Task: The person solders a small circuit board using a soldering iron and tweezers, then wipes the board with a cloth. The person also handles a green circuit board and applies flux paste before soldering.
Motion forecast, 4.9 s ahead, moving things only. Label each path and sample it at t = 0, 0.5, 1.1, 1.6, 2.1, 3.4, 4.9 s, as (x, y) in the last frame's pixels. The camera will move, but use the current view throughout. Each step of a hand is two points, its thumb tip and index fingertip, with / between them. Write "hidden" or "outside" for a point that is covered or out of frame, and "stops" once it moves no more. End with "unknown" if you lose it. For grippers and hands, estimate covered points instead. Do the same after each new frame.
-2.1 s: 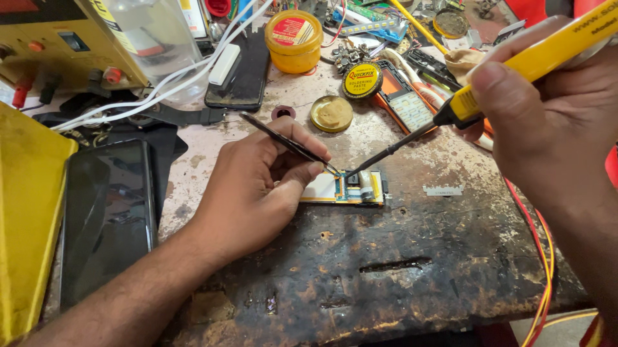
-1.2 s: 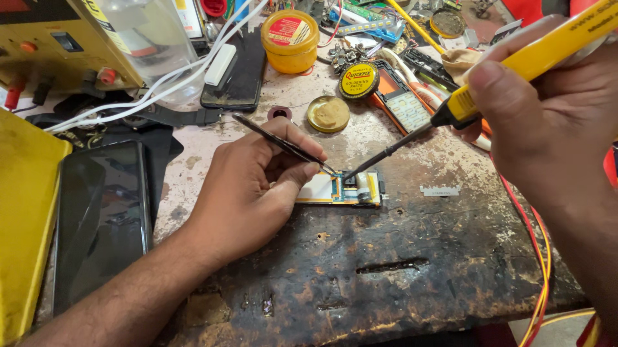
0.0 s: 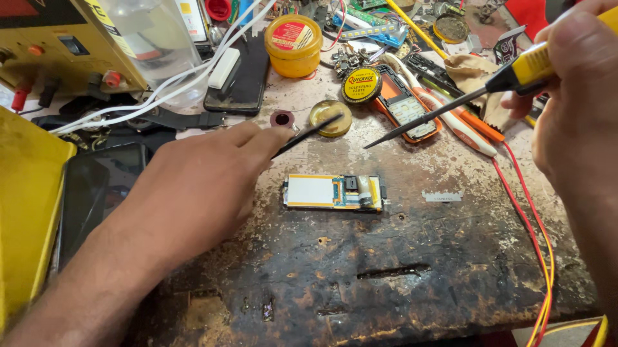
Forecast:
yellow soldering iron: (533, 66) (555, 56) outside outside outside stops
black tweezers: (295, 141) (235, 166) stops
phone circuit board with LCD screen: (333, 193) (333, 193) (335, 196) (348, 191) (353, 175) stops
left hand: (243, 179)/(281, 129) (284, 173)/(279, 126) (333, 221)/(338, 142) (347, 221)/(338, 130) (351, 211)/(327, 107) (353, 208)/(309, 133) (350, 208)/(311, 124)
right hand: (575, 45)/(557, 59) (590, 36)/(569, 52) outside outside (401, 232)/(398, 103) (391, 223)/(400, 181) (411, 204)/(412, 131)

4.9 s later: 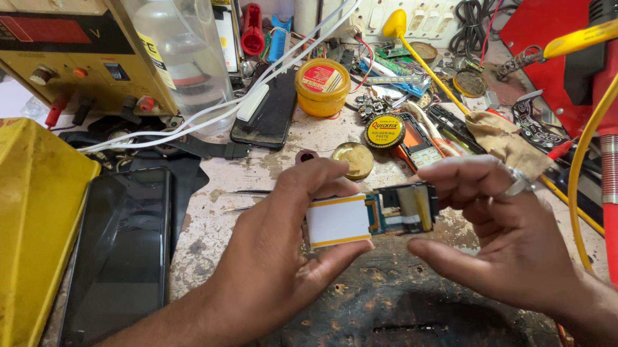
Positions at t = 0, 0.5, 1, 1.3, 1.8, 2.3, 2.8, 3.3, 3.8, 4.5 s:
phone circuit board with LCD screen: (371, 214) (371, 215) (373, 217) (375, 221) (384, 182) (390, 163) (390, 174) (395, 185) stops
left hand: (364, 251)/(334, 166) (356, 249)/(347, 180) (363, 253)/(352, 180) (364, 256)/(355, 185) (369, 227)/(307, 98) (394, 195)/(392, 190) (387, 201)/(390, 203) (389, 208)/(381, 212) (387, 207)/(388, 211) (384, 202)/(371, 219)
right hand: (422, 249)/(428, 177) (422, 221)/(408, 181) (408, 228)/(403, 183) (399, 231)/(396, 194) (408, 206)/(403, 193) (413, 181)/(402, 174) (410, 200)/(403, 185) (410, 207)/(407, 196) (406, 203)/(396, 193) (406, 202)/(395, 193)

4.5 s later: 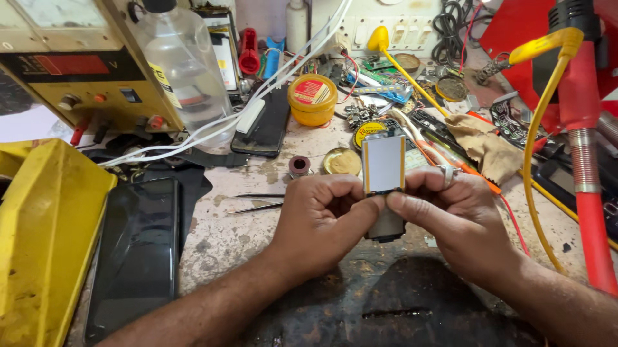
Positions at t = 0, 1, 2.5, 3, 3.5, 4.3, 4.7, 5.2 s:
left hand: (377, 203)/(366, 220) (375, 198)/(372, 219) (371, 204)/(384, 200) (376, 205)/(379, 204) (356, 185)/(371, 202) (362, 182)/(386, 187) (366, 199)/(381, 200) (359, 183)/(376, 193)
right hand: (400, 203)/(389, 195) (399, 200)/(387, 194) (423, 161)/(408, 142) (421, 166)/(405, 149) (417, 184)/(408, 166) (390, 240)/(385, 194) (409, 211)/(396, 186) (391, 240)/(381, 199)

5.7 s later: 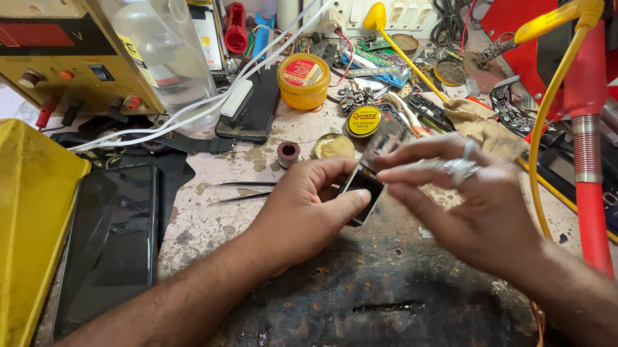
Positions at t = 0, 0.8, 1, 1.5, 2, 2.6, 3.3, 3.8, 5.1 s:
phone circuit board with LCD screen: (372, 173) (389, 185) (388, 186) (371, 188) (365, 220) (366, 222) (358, 206) (346, 192) (338, 186)
left hand: (368, 196)/(381, 180) (378, 222)/(374, 158) (379, 209)/(380, 151) (359, 180)/(367, 143) (361, 194)/(364, 169) (362, 200)/(363, 159) (346, 167)/(348, 172) (313, 136)/(339, 134) (295, 128)/(337, 108)
right hand: (389, 197)/(385, 180) (389, 216)/(398, 182) (387, 218)/(397, 181) (389, 198)/(387, 181) (390, 198)/(387, 187) (411, 164)/(399, 173) (396, 204)/(370, 160) (392, 209)/(373, 206) (379, 250)/(365, 248)

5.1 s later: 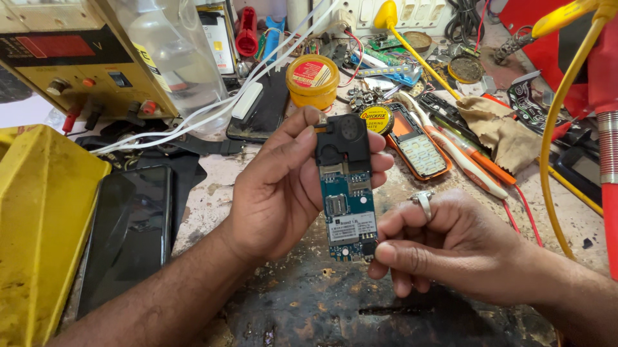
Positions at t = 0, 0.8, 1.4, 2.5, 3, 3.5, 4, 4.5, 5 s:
phone circuit board with LCD screen: (347, 187) (345, 181) (350, 183) (359, 181) (367, 182) (355, 181) (349, 177) (367, 192) (371, 196)
beige cloth: (498, 130) (498, 130) (498, 130) (484, 115) (496, 132) (496, 132) (483, 118) (475, 136) (475, 136)
left hand: (303, 130)/(345, 109) (297, 123)/(337, 111) (308, 128)/(346, 112) (367, 168)/(345, 160) (370, 150)/(353, 148) (367, 147)/(348, 151) (390, 177)/(353, 163) (372, 187)/(359, 137) (377, 190)/(381, 155)
right hand: (390, 252)/(376, 250) (390, 244)/(378, 245) (390, 243)/(378, 246) (476, 123)/(497, 111) outside outside (481, 107)/(497, 96) (586, 105)/(594, 81) (617, 82)/outside

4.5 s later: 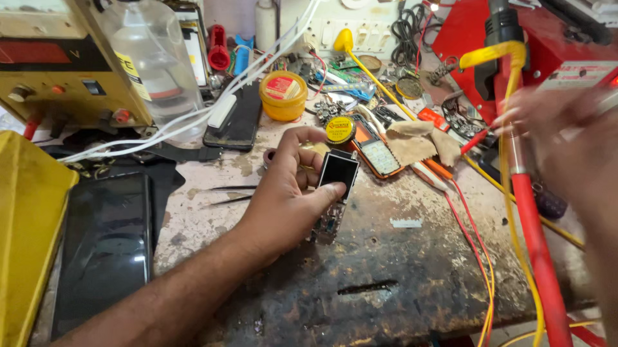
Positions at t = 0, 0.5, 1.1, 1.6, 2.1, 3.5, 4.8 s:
phone circuit board with LCD screen: (334, 195) (337, 199) (324, 192) (308, 167) (328, 184) (322, 190) (329, 189)
white wiping cloth: hidden hidden (486, 184) (367, 161) (407, 149) (342, 172) (394, 132)
left hand: (339, 190)/(325, 146) (343, 193)/(344, 162) (328, 173)/(322, 143) (313, 158)/(307, 118) (329, 189)/(323, 129) (313, 172)/(341, 134) (318, 182)/(325, 135)
right hand: (498, 118)/(501, 100) (518, 102)/(528, 96) (478, 138)/(455, 134) (387, 143)/(370, 122) (383, 157)/(388, 145) (357, 189)/(328, 167) (406, 145)/(375, 109)

